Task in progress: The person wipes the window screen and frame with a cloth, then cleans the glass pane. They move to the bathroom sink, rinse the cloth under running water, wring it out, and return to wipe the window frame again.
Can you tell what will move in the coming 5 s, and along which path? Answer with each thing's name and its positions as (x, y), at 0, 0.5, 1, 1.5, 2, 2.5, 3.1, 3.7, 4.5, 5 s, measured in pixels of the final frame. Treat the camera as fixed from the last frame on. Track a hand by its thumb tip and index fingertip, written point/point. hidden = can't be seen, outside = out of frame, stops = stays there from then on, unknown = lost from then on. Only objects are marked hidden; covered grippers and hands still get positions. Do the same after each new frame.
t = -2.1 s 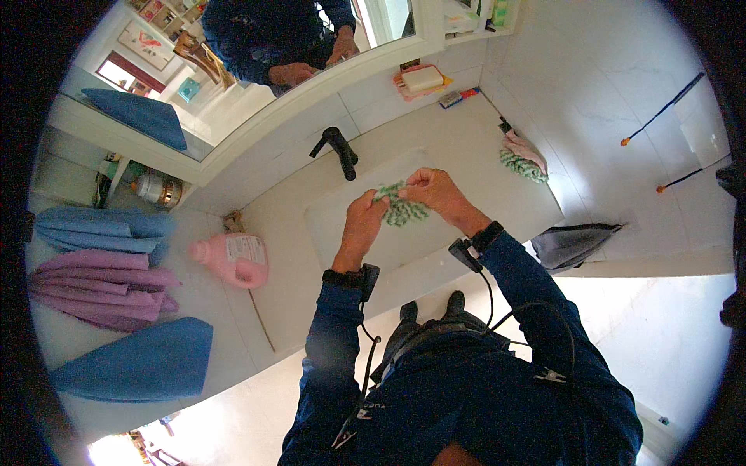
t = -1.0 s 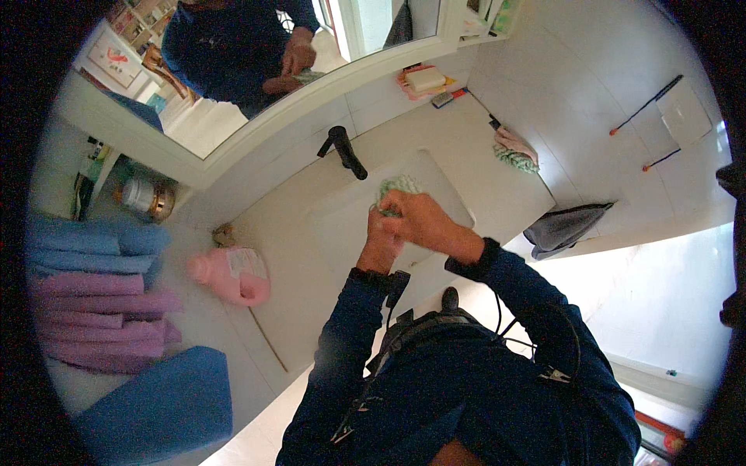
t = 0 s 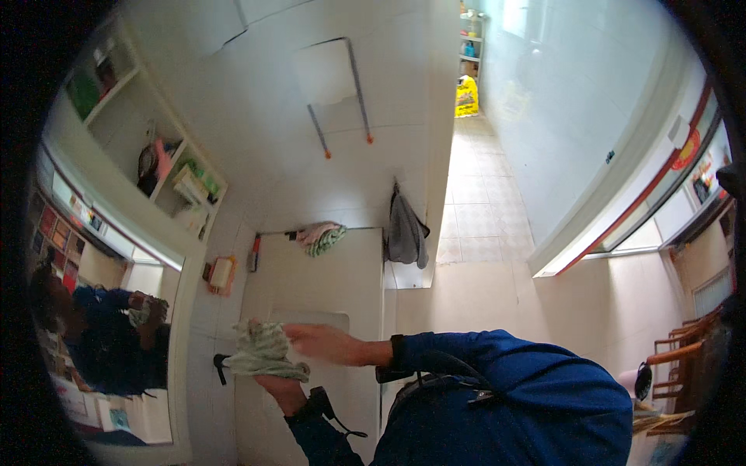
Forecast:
green and white striped cloth: (263, 352) (459, 256) (517, 232) (522, 187) (541, 155) (536, 128) (511, 96) (497, 71) (478, 45) (464, 35)
left hand: (251, 351)/(258, 326) (454, 254)/(434, 225) (521, 229)/(514, 209) (527, 190)/(527, 179) (542, 143)/(542, 142) (535, 122)/(535, 122) (518, 94)/(512, 89) (482, 74)/(479, 73) (444, 57)/(444, 59) (440, 50)/(437, 51)
right hand: (299, 348)/(286, 332) (450, 247)/(427, 244) (511, 222)/(500, 211) (520, 185)/(507, 181) (534, 155)/(521, 156) (535, 129)/(527, 130) (512, 99)/(509, 97) (505, 68)/(494, 67) (482, 43)/(478, 44) (469, 34)/(464, 35)

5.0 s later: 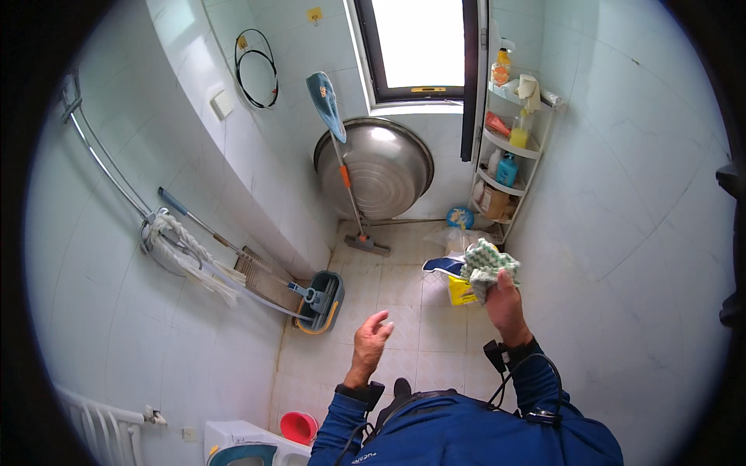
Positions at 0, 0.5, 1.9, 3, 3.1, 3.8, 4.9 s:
green and white striped cloth: (486, 266) (447, 246) (482, 122) (463, 129) (462, 133) (447, 114) outside
white-framed glass window sash: (474, 72) (474, 72) (499, 49) (452, 44) (450, 45) (443, 36) (452, 21)
left hand: (392, 326)/(388, 312) (431, 269)/(432, 263) (458, 95)/(455, 80) (441, 75)/(437, 63) (439, 75)/(435, 64) (426, 84)/(423, 83) (435, 82)/(433, 71)
right hand: (502, 269)/(485, 254) (436, 262)/(439, 249) (483, 120)/(480, 112) (448, 141)/(449, 132) (446, 144)/(447, 136) (431, 127)/(433, 114) outside

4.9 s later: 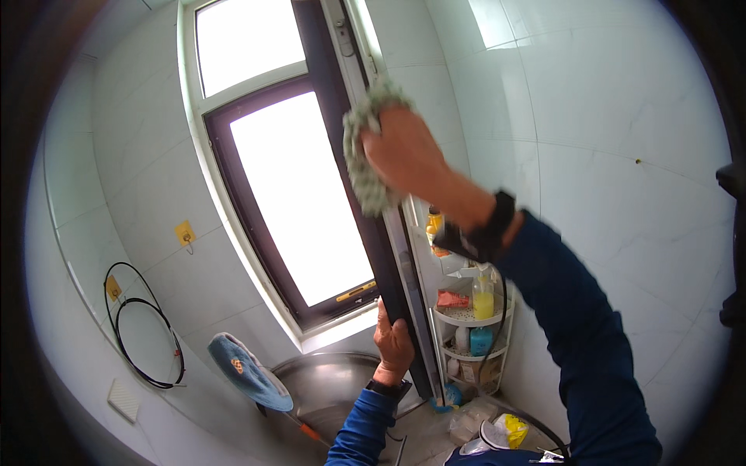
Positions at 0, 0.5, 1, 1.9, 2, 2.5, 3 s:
green and white striped cloth: (367, 146) (398, 222) (582, 350) (544, 385) (526, 388) (441, 382) (424, 377)
white-framed glass window sash: (379, 198) (380, 177) (399, 233) (396, 238) (394, 233) (393, 253) (360, 241)
left hand: (397, 318)/(382, 296) (397, 317)/(395, 310) (385, 312)/(374, 291) (393, 317)/(363, 300) (396, 317)/(365, 295) (404, 313)/(378, 287) (362, 322)/(348, 305)
right hand: (361, 138)/(374, 137) (401, 232)/(404, 228) (606, 344)/(599, 327) (568, 373)/(551, 366) (542, 379)/(524, 372) (442, 384)/(435, 381) (418, 391)/(416, 388)

